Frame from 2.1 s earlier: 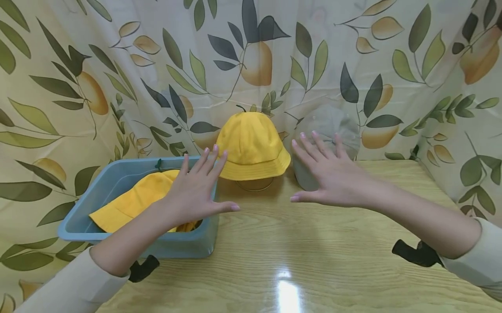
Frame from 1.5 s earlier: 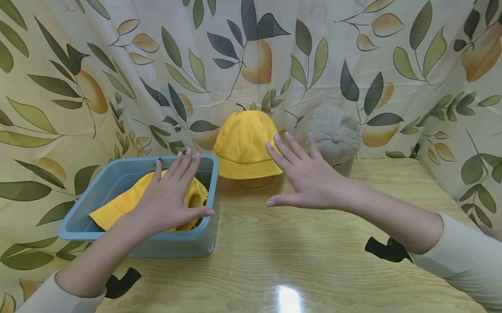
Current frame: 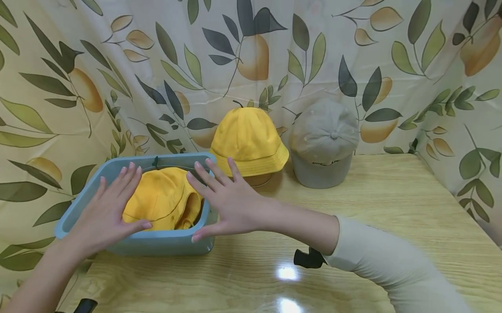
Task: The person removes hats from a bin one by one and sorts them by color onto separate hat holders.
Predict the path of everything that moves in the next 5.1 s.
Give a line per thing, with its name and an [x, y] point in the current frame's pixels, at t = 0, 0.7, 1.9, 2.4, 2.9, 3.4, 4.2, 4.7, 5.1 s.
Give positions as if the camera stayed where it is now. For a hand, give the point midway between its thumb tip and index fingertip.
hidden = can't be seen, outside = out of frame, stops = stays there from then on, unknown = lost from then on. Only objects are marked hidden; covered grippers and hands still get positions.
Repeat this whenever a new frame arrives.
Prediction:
blue plastic bin: [140, 203] [140, 203] [145, 204] [152, 205] [159, 207] [168, 207] [181, 209] [189, 211] [196, 210]
yellow bucket hat: [155, 200] [155, 200] [152, 202] [158, 202] [166, 204] [175, 205] [187, 206] [195, 207] [203, 207]
left hand: [156, 197] [137, 210] [122, 215] [129, 218] [138, 220] [148, 223] unknown
right hand: [199, 205] [182, 220] [182, 223] [190, 224] [201, 226] [212, 229] unknown

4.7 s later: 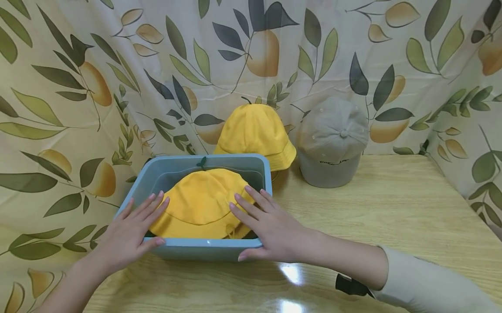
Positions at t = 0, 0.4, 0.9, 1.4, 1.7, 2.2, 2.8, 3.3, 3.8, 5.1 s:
blue plastic bin: [198, 207] [205, 207] [216, 208] [228, 208] [237, 208] [249, 209] [265, 209] [282, 209] [299, 209] [305, 210]
yellow bucket hat: [205, 203] [213, 204] [223, 204] [235, 204] [243, 204] [254, 205] [270, 206] [285, 206] [302, 205] [300, 205]
left hand: [177, 220] [186, 221] [198, 221] [211, 221] [219, 221] [229, 221] [249, 222] [266, 222] [285, 221] [273, 189]
right hand: [244, 230] [253, 232] [265, 233] [279, 233] [288, 234] [299, 235] [317, 235] [337, 236] [355, 235] [360, 236]

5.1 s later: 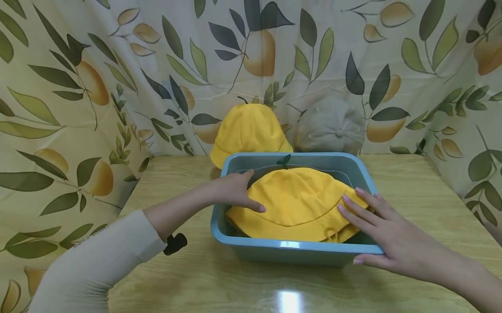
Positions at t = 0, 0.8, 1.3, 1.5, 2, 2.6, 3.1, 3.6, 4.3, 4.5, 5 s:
yellow bucket hat: [296, 204] [294, 204] [293, 202] [292, 199] [283, 184] [266, 161] [261, 165] [274, 182] [285, 144] [280, 131] [250, 74]
left hand: [269, 188] [258, 206] [263, 198] [264, 190] [263, 165] [252, 145] [245, 150] [240, 147] [240, 163] [224, 145] [186, 96]
right hand: [354, 234] [356, 234] [359, 229] [357, 221] [320, 189] [263, 193] [310, 179] [323, 147] [352, 103] [354, 100] [340, 67]

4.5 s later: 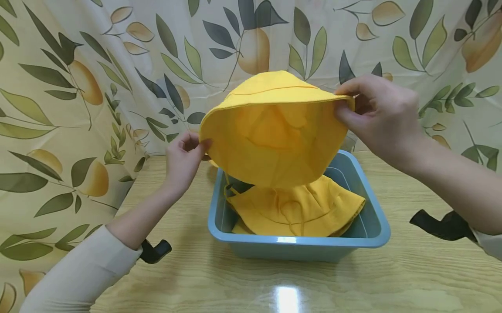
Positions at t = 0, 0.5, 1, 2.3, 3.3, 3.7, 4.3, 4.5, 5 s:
yellow bucket hat: [275, 129] [243, 73] [212, 36] [242, 127] stops
left hand: [220, 143] [182, 95] unknown
right hand: [347, 98] [333, 66] [301, 50] [296, 133] [301, 140] [308, 147] [327, 180] [335, 192] [345, 223]

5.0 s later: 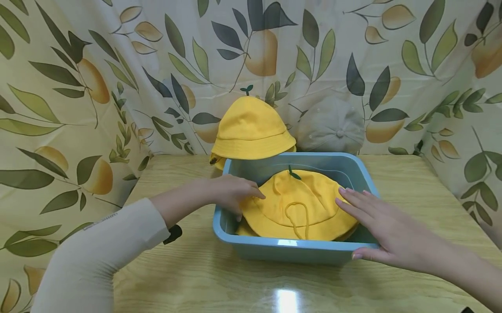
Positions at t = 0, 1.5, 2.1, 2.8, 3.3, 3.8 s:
yellow bucket hat: [300, 205] [292, 199] [290, 188] [293, 181] [298, 152] [288, 125]
left hand: [261, 208] [267, 158] [268, 136] [265, 140] [256, 165] [231, 140]
right hand: [353, 227] [338, 207] [292, 152] [329, 138] [347, 103] [360, 93]

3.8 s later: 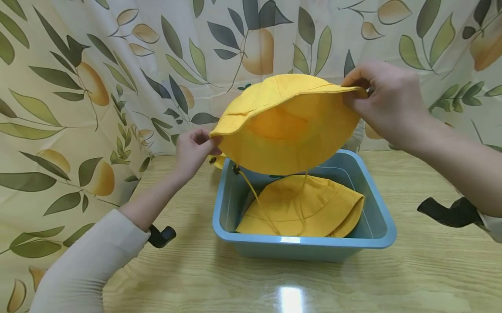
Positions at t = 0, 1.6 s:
yellow bucket hat: [284, 123] [181, 31]
left hand: [229, 140] [128, 51]
right hand: [354, 90] [273, 43]

